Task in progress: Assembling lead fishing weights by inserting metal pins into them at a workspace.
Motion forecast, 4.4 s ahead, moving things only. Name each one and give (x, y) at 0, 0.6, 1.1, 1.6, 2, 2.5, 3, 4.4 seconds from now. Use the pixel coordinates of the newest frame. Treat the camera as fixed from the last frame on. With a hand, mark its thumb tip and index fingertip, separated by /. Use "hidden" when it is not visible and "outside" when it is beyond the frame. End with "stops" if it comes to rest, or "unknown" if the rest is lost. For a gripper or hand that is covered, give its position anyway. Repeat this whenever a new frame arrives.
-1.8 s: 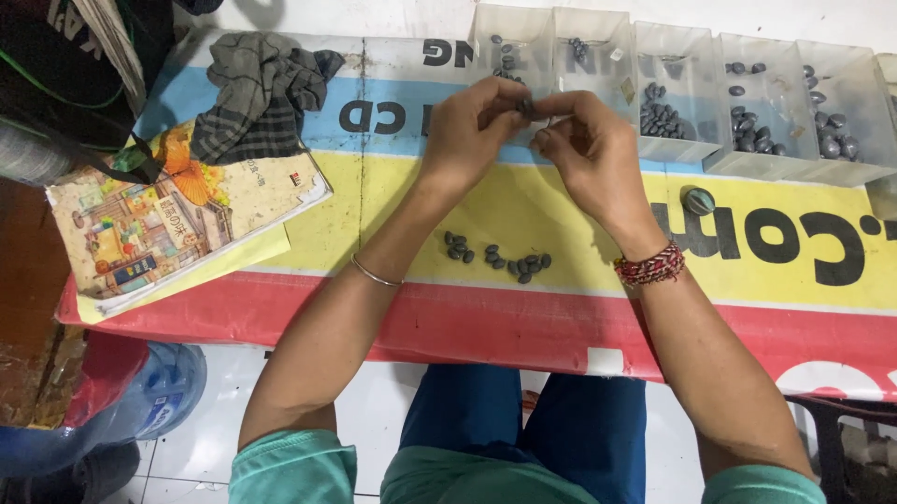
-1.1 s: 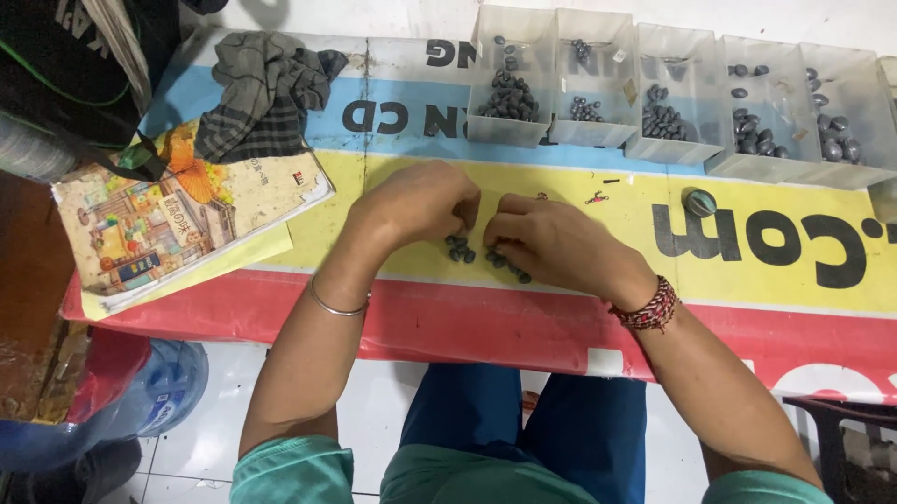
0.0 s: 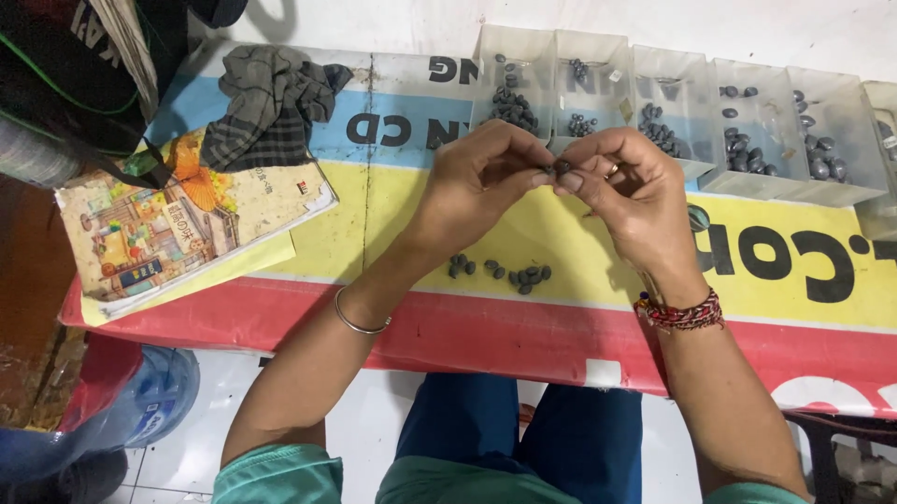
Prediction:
oval lead weight: (461, 260) (461, 260) (461, 260) (461, 260) (461, 260) (498, 221) (545, 170) (562, 174)
oval lead weight: (491, 265) (491, 265) (491, 265) (491, 265) (491, 265) (518, 220) (550, 166) (570, 173)
left hand: (544, 174)/(551, 155) (548, 174)/(560, 165) (549, 179)/(562, 167) (512, 117)/(510, 110) (488, 164)/(495, 163) (463, 259)/(468, 260) (540, 175)/(545, 161) (553, 176)/(565, 164)
right hand: (562, 176)/(571, 148) (562, 182)/(578, 163) (566, 182)/(575, 162) (555, 123)/(551, 123) (535, 158)/(529, 151) (501, 265)/(495, 255) (556, 177)/(562, 157) (564, 180)/(581, 161)

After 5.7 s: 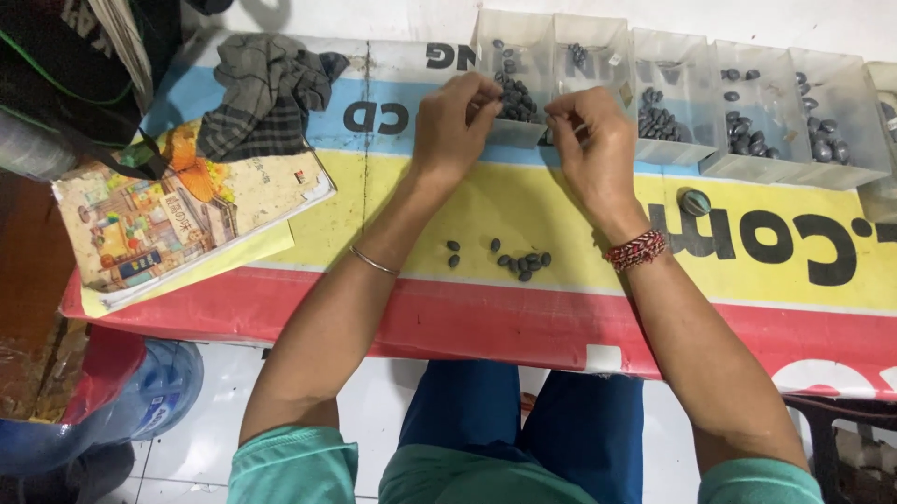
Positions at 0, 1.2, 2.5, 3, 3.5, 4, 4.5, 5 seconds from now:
oval lead weight: (495, 245) (545, 169) (561, 169) (566, 110) hidden hidden hidden hidden
oval lead weight: (453, 245) (534, 164) (552, 164) (526, 110) hidden hidden hidden hidden
oval lead weight: (453, 260) (453, 260) (453, 260) (453, 260) (453, 260) (493, 218) (551, 154) (559, 153)
oval lead weight: (503, 260) (503, 260) (503, 260) (503, 260) (503, 260) (529, 214) (561, 157) (563, 158)
left hand: (498, 101)/(499, 94) (529, 176)/(538, 149) (546, 170)/(567, 141) (514, 115)/(516, 103) (507, 124)/(509, 116) (477, 245)/(485, 238) (535, 172)/(538, 151) (553, 163)/(556, 150)
right hand: (557, 111)/(550, 114) (543, 185)/(545, 157) (553, 181)/(570, 162) (565, 117)/(567, 109) (549, 131)/(540, 136) (509, 251)/(508, 244) (574, 161)/(570, 142) (566, 167)/(574, 142)

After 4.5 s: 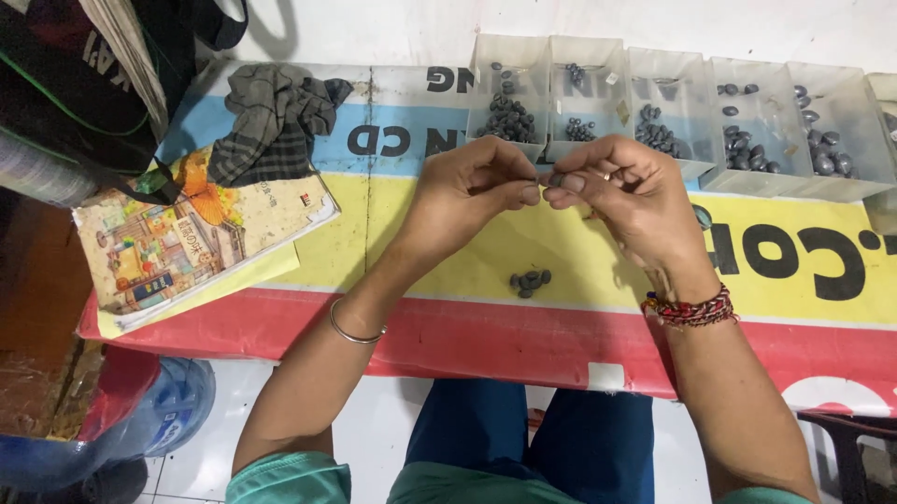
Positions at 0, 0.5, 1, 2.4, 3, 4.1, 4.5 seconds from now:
oval lead weight: (514, 281) (514, 281) (514, 281) hidden (529, 213) (526, 222) (528, 211)
oval lead weight: (533, 276) (533, 276) (533, 276) hidden (536, 216) (534, 223) (537, 210)
left hand: (531, 193)/(534, 173) (547, 185)/(549, 173) (546, 185)/(556, 168) (523, 291)/(505, 272) (522, 218)/(531, 210) stops
right hand: (569, 182)/(565, 163) (561, 188)/(568, 164) (557, 190)/(568, 167) (546, 280)/(530, 274) (542, 224)/(533, 208) (539, 226)/(528, 216) (540, 217)/(528, 206)

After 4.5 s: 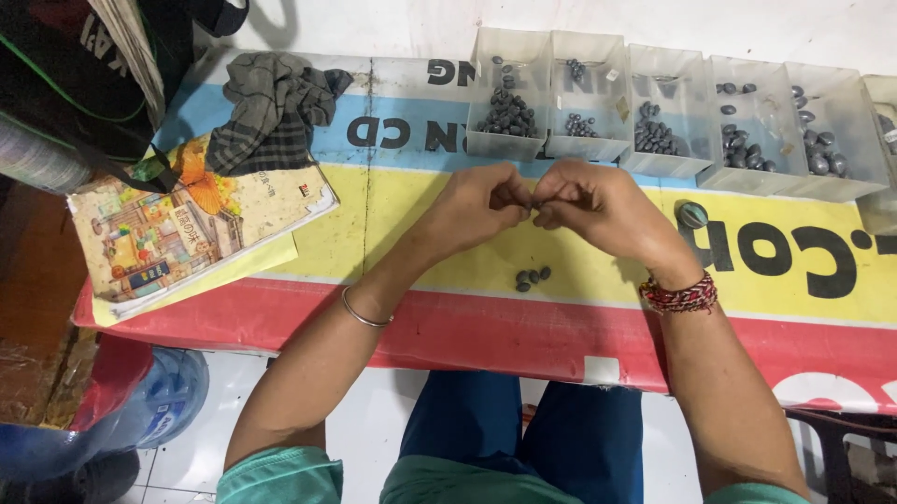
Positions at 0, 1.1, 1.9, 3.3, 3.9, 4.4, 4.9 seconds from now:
oval lead weight: (528, 204) (540, 182) hidden hidden hidden hidden hidden
oval lead weight: (537, 204) (551, 186) hidden hidden hidden hidden hidden
oval lead weight: (544, 273) (544, 273) (544, 273) (553, 239) (564, 194) (566, 196) (565, 185)
oval lead weight: (523, 276) (523, 276) (523, 276) hidden (552, 193) (555, 195) (556, 187)
left hand: (523, 215)/(525, 204) (537, 191)/(540, 176) (533, 224)/(531, 216) (528, 272)/(522, 263) (552, 199)/(551, 183) (554, 196)/(555, 188) (551, 186)/(556, 178)
right hand: (539, 212)/(528, 200) (545, 197)/(549, 176) (542, 214)/(528, 211) (556, 242)/(543, 229) (564, 204)/(566, 182) (564, 204)/(573, 187) (565, 196)/(572, 175)

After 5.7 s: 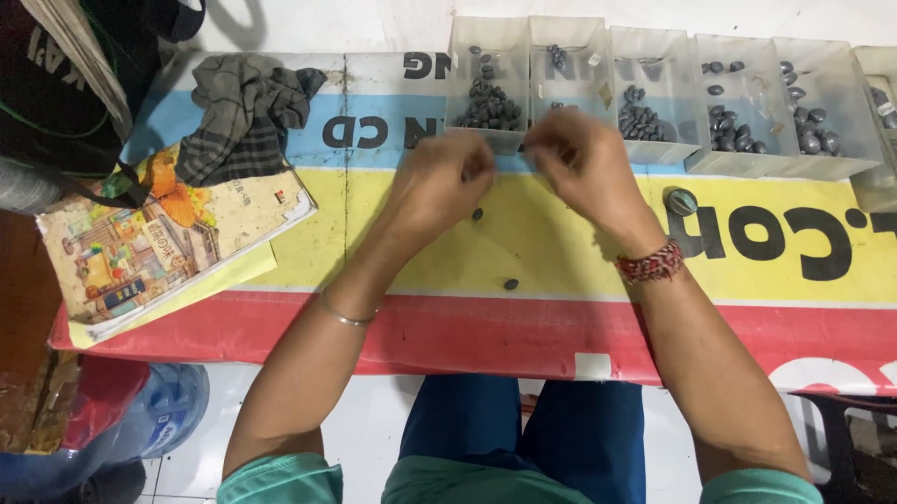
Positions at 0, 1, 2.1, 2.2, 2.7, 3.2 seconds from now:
oval lead weight: (478, 214) (523, 167) (493, 125) (490, 122) (491, 121) hidden
oval lead weight: (510, 284) (532, 166) (539, 146) (536, 126) (517, 120) hidden
left hand: (488, 174)/(491, 168) (512, 175)/(521, 163) (497, 152)/(500, 135) (487, 132)/(484, 119) (487, 122)/(489, 111) (493, 157)/(496, 132)
right hand: (534, 152)/(523, 141) (536, 178)/(535, 155) (542, 161)/(543, 139) (536, 138)/(536, 119) (524, 118)/(522, 120) (576, 144)/(565, 132)

